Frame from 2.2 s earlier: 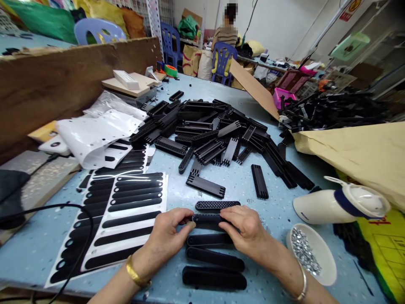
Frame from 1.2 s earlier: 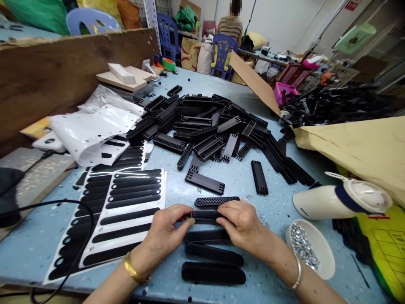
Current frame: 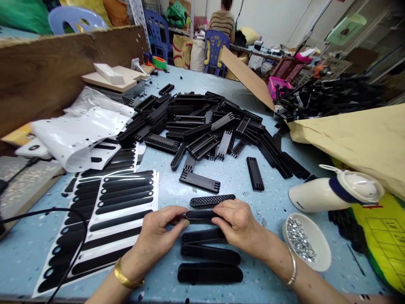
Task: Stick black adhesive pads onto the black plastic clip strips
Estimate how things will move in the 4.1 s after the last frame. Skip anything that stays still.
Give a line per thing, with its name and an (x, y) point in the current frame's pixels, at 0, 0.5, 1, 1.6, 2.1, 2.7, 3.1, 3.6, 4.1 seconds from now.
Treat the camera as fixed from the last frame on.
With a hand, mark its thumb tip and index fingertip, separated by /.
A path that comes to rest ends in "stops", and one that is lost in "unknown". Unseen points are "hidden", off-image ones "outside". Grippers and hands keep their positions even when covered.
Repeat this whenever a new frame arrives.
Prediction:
right hand: (214, 218)/(210, 217) (214, 217)/(210, 212) (225, 214)/(216, 208) (229, 215)/(228, 212) (228, 207)/(234, 221) (222, 210)/(228, 220) (228, 202)/(227, 218) (207, 211)/(210, 221) (200, 214)/(206, 220)

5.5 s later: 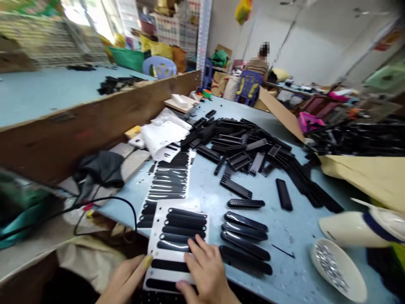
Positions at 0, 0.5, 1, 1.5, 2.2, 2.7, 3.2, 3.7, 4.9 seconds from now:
black plastic clip strip: (246, 203) (246, 203) (246, 203) (246, 203) (246, 203) (246, 203) (246, 203) (235, 201) (239, 211)
black adhesive pad: hidden hidden (173, 242) (172, 236) (246, 235) (248, 228) (260, 209) (254, 199) (241, 205)
white sheet of black adhesive pads: (177, 247) (174, 257) (172, 249) (175, 254) (173, 190) stops
left hand: (152, 259)/(156, 274) (157, 268)/(167, 255) (173, 253)/(178, 259) (171, 239)/(177, 241) (205, 211)/(201, 210) (241, 216)/(232, 225) (233, 206)/(233, 208) (230, 201)/(233, 198) (227, 203)/(231, 201)
right hand: (174, 284)/(182, 256) (180, 266)/(174, 251) (175, 249)/(167, 246) (185, 228)/(182, 227) (237, 237)/(235, 229) (261, 247)/(255, 234) (268, 218)/(266, 217) (261, 202)/(258, 198) (253, 210)/(250, 208)

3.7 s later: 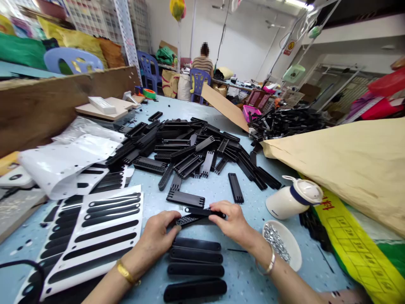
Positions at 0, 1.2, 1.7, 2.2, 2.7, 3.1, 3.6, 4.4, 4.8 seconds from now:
black plastic clip strip: (188, 220) (193, 230) stops
black adhesive pad: (204, 212) (191, 224) stops
right hand: (211, 214)/(208, 210) (205, 226)/(201, 224) stops

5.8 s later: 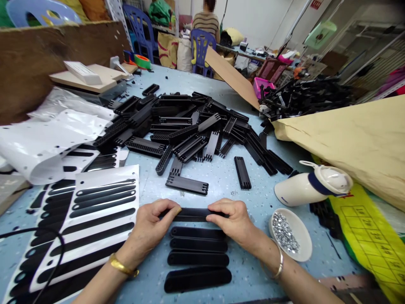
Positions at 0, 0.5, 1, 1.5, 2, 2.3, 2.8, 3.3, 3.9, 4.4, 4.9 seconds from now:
black plastic clip strip: (193, 217) (194, 217) (193, 217) (198, 217) (202, 217) (200, 212) (197, 212) (197, 212) (197, 212) (197, 212) (201, 214)
black adhesive pad: (193, 212) (194, 212) (194, 212) (199, 212) (203, 213) (204, 209) (203, 211) (203, 211) (203, 211) (203, 211) (207, 212)
thin black pick tool: hidden hidden hidden hidden hidden (236, 234) (230, 217) (228, 214) (225, 213) (237, 215) hidden
left hand: (180, 207)/(181, 214) (181, 208)/(180, 214) (181, 208)/(181, 213) (180, 207)/(180, 214) (196, 219)/(204, 211) (209, 216)/(214, 216) (211, 216)/(215, 215) (210, 216)/(215, 215) (211, 217)/(217, 216) (213, 216)/(217, 216) (200, 216)/(216, 197)
right hand: (208, 217)/(205, 210) (210, 215)/(205, 209) (212, 217)/(204, 209) (220, 216)/(217, 201) (231, 214)/(225, 206) (252, 239)/(247, 245) (236, 218)/(232, 225) (231, 213)/(228, 220) (227, 215)/(225, 223) (236, 215)/(231, 216) (224, 214)/(226, 220)

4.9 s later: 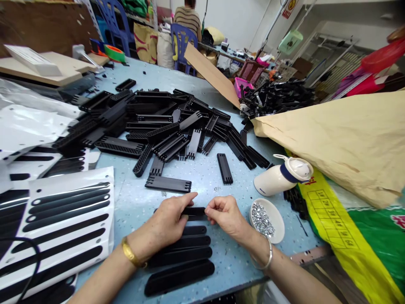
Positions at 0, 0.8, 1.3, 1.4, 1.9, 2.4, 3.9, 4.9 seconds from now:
black plastic clip strip: (190, 231) (190, 231) (190, 231) (190, 231) (190, 231) (182, 251) hidden hidden
black plastic clip strip: (184, 214) (186, 214) (186, 214) (186, 213) (190, 215) (186, 222) hidden hidden
bunch of padded black clip strips: (181, 255) (181, 255) (181, 255) (181, 255) (181, 255) (181, 253) (171, 276) (168, 268)
black adhesive pad: (190, 211) (190, 211) (191, 210) (190, 210) (194, 212) (186, 221) hidden hidden
left hand: (183, 216)/(198, 195) (184, 215)/(199, 200) (184, 215)/(199, 203) (184, 215)/(199, 203) (187, 217)/(199, 219) (178, 218)/(181, 221) outside/(173, 299) (161, 292)/(157, 287)
right hand: (206, 211)/(208, 217) (206, 210)/(208, 216) (206, 209)/(212, 211) (209, 203)/(214, 206) (204, 203)/(210, 218) (199, 212)/(202, 226) (171, 245)/(183, 233) (175, 255)/(190, 253)

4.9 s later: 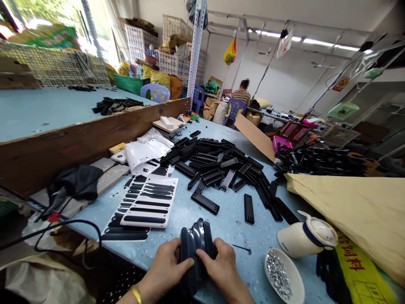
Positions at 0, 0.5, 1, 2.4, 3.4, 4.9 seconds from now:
bunch of padded black clip strips: (196, 252) (189, 247) outside hidden hidden hidden
black plastic clip strip: (205, 203) (205, 203) (205, 203) (203, 200) (206, 239) (205, 236)
black plastic clip strip: (194, 181) (194, 181) (194, 181) (194, 181) (208, 211) (203, 208)
black plastic clip strip: (200, 187) (200, 187) (200, 187) (200, 187) (209, 220) (201, 219)
left hand: (191, 260)/(189, 257) (190, 242)/(189, 228) outside (180, 222)/(184, 216) (198, 220)/(210, 209) (190, 235)/(190, 240)
right hand: (200, 250)/(210, 256) (197, 247)/(203, 235) outside (205, 205)/(211, 198) (222, 226)/(222, 216) (221, 240)/(219, 238)

